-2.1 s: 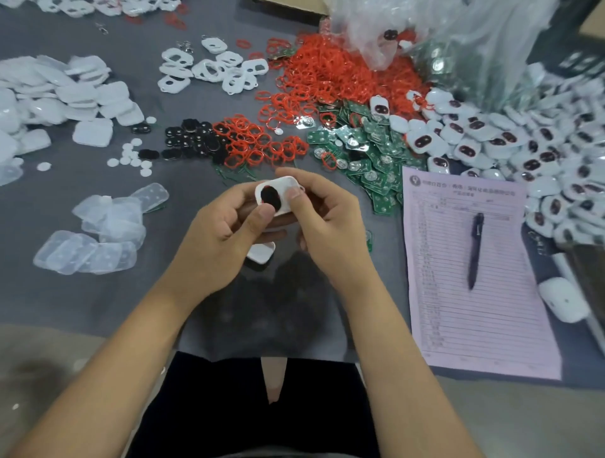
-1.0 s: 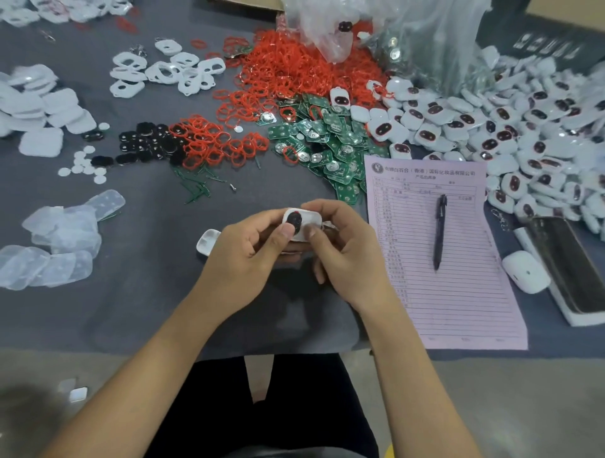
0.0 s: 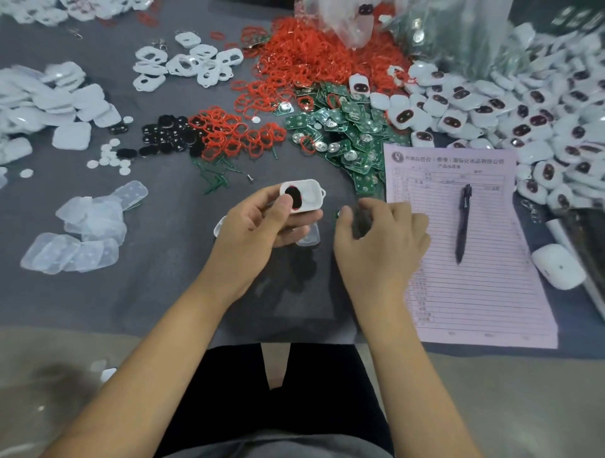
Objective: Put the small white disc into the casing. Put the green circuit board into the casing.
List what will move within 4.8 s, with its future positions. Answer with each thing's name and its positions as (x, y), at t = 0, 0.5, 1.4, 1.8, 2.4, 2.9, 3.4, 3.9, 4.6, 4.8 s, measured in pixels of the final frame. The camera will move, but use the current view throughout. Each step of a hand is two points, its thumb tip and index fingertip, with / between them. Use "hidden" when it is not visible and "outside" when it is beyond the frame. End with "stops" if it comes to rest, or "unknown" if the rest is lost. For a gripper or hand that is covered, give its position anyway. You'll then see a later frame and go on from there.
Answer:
white casing with black button: (302, 195) (315, 210) (306, 200) (294, 192) (307, 201) (320, 213) stops
green circuit board: (344, 216) (344, 216) (344, 216) (345, 223) (341, 199) (320, 211) stops
left hand: (286, 197)/(302, 189) (305, 218)/(319, 202) (294, 208)/(310, 196) (283, 199)/(300, 184) (286, 201)/(313, 193) (299, 211)/(322, 200) stops
right hand: (351, 209)/(364, 204) (327, 212)/(332, 194) (374, 205)/(370, 198) (336, 217)/(353, 210) (338, 207)/(348, 184) (325, 214)/(334, 200) (324, 213)/(332, 201) (316, 220)/(329, 197) (317, 218)/(333, 198) (314, 219)/(327, 200)

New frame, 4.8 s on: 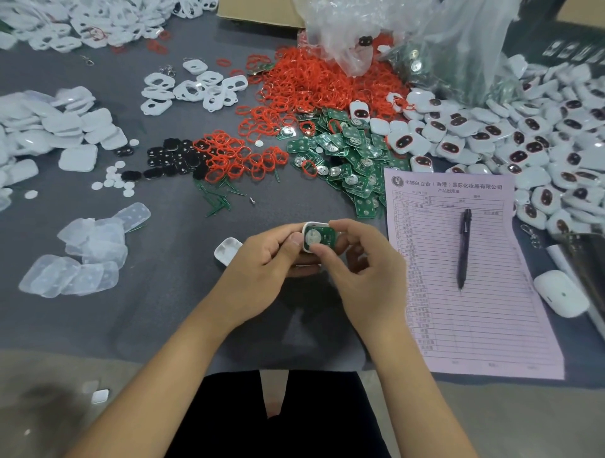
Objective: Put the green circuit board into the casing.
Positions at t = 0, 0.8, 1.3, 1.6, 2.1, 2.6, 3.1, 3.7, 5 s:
white casing with black button: (320, 237) (321, 237) (322, 239) (321, 242) (311, 235) (313, 236) (316, 241) (299, 241) (285, 209)
green circuit board: (320, 237) (322, 239) (324, 241) (322, 243) (312, 236) (314, 240) (313, 245) (300, 243) (307, 245)
left hand: (299, 237)/(323, 226) (302, 236)/(328, 225) (303, 236)/(329, 225) (301, 242)/(327, 232) (304, 239)/(315, 230) (305, 244)/(324, 231) (296, 241)/(321, 228) (280, 239)/(295, 224) (271, 204)/(282, 196)
right hand: (316, 244)/(329, 226) (320, 242)/(323, 232) (319, 243)/(323, 233) (316, 245)/(321, 236) (349, 232)/(346, 218) (321, 243)/(322, 232) (323, 243)/(323, 238) (289, 251)/(301, 233) (308, 240)/(299, 220)

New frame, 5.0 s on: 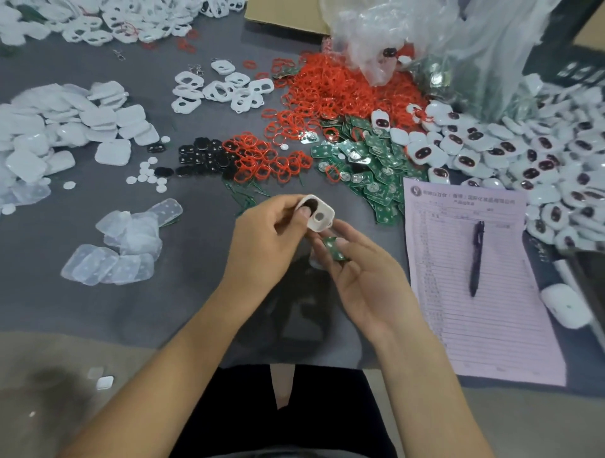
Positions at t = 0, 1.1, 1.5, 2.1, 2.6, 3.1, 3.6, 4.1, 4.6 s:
white casing with black button: (315, 213) (286, 246) (235, 248) (114, 267) (164, 255) (225, 249) (267, 231) (296, 214) (300, 219)
green circuit board: (335, 248) (377, 270) (392, 277) stops
small white disc: hidden (351, 264) (290, 231) hidden hidden hidden hidden (357, 219) (355, 210)
translucent plastic insert: (164, 212) (164, 212) (164, 212) (166, 212) (259, 177) (308, 198) (221, 205) stops
left hand: (302, 208)/(312, 201) (275, 248)/(291, 239) (231, 248)/(239, 243) (103, 272)/(117, 263) (155, 260)/(170, 249) (219, 250)/(232, 241) (259, 230)/(273, 223) (285, 213)/(297, 209) (291, 219)/(304, 213)
right hand: (334, 243)/(325, 224) (357, 266)/(356, 261) (292, 233)/(287, 230) (181, 207)/(164, 190) (268, 183)/(272, 190) (318, 201)/(321, 204) (333, 209)/(321, 199) (356, 224)/(364, 226) (344, 206)/(350, 203)

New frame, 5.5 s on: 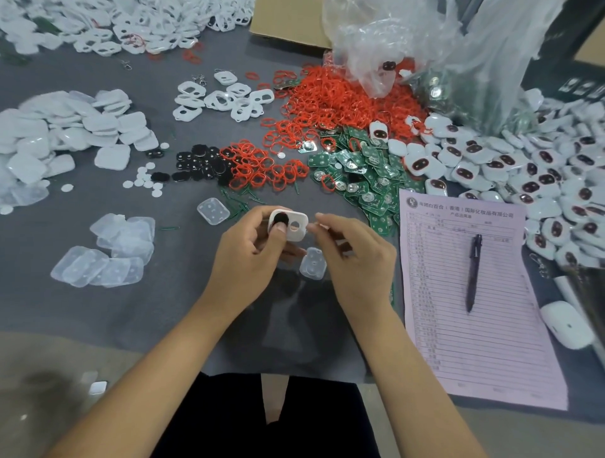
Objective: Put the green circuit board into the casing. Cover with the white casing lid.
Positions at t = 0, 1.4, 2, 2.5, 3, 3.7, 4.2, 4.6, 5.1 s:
white casing with black button: (288, 225) (295, 226) (300, 231) (301, 232) (295, 229) (299, 231) (299, 232) (300, 233) (274, 223)
small white disc: (312, 224) (302, 231) (309, 233) (305, 230) (302, 228) (304, 230) (305, 232) (295, 228) (282, 223)
left hand: (279, 223)/(291, 219) (290, 225)/(304, 218) (293, 229)/(307, 226) (292, 228)/(306, 228) (286, 225)/(302, 224) (294, 227)/(302, 229) (292, 226)/(303, 228) (300, 234)/(307, 228) (278, 221)/(290, 223)
right hand: (318, 227)/(323, 221) (309, 230)/(309, 231) (312, 234)/(313, 225) (313, 234)/(310, 217) (312, 230)/(310, 227) (312, 229)/(321, 237) (313, 227)/(310, 224) (312, 229)/(310, 224) (353, 220)/(343, 220)

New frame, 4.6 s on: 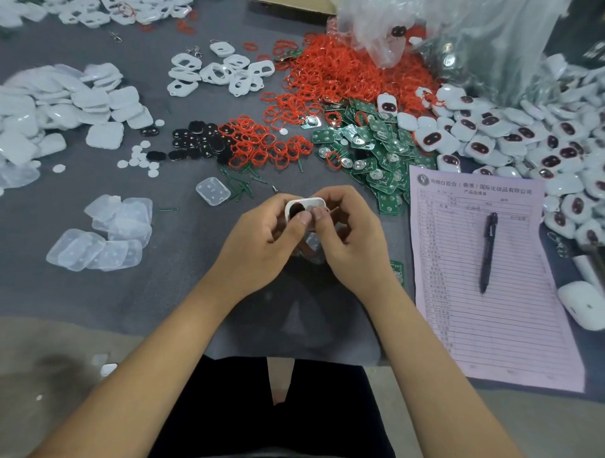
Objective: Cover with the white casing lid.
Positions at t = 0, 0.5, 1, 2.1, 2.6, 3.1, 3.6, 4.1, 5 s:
white casing with black button: (305, 212) (278, 202) (277, 197) (279, 197) (279, 198) (280, 199) (280, 199) (294, 206) (295, 205)
small white disc: (300, 206) (286, 201) hidden (287, 197) (288, 198) (287, 199) (287, 198) hidden hidden
translucent plastic insert: (314, 244) (314, 244) (313, 250) (328, 190) (335, 184) (335, 189) (328, 189) (302, 204) (307, 196)
left hand: (305, 213)/(313, 207) (282, 200)/(295, 202) (282, 196)/(294, 197) (282, 196)/(293, 196) (281, 196)/(294, 196) (271, 194)/(295, 197) (256, 188)/(296, 198) (268, 194)/(305, 197) (267, 197)/(303, 197)
right hand: (318, 207)/(315, 203) (362, 197)/(350, 198) (317, 245)/(327, 243) (336, 196)/(329, 194) (342, 189)/(336, 198) (340, 191)/(339, 198) (335, 193)/(329, 192) (313, 205)/(310, 205) (337, 196)/(335, 188)

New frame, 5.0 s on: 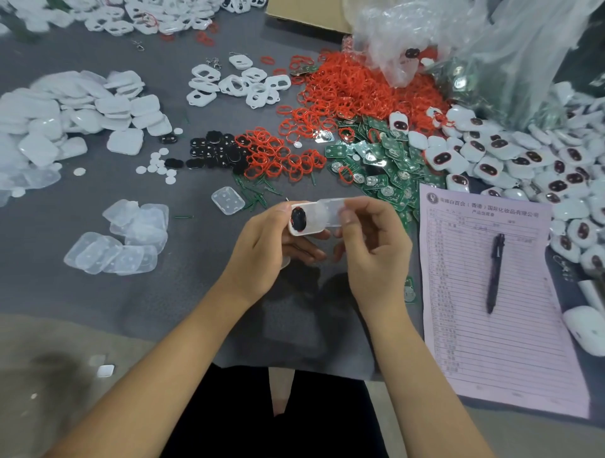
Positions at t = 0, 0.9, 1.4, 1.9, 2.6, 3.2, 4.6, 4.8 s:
white casing with black button: (308, 218) (310, 222) (311, 222) (310, 224) (311, 223) (308, 224) (333, 247) (336, 252)
translucent plastic insert: (326, 213) (312, 222) (312, 222) (308, 226) (311, 224) (308, 224) (332, 248) (335, 253)
left hand: (282, 209)/(317, 211) (286, 211)/(324, 210) (287, 216)/(321, 215) (288, 215)/(323, 214) (287, 215)/(320, 216) (287, 211)/(323, 215) (323, 259)/(356, 242) (317, 274)/(357, 251)
right hand: (351, 212)/(349, 204) (332, 216)/(328, 213) (330, 217)/(327, 211) (319, 219)/(317, 215) (336, 218)/(338, 203) (330, 229)/(325, 211) (394, 279)/(401, 269) (399, 301)/(416, 288)

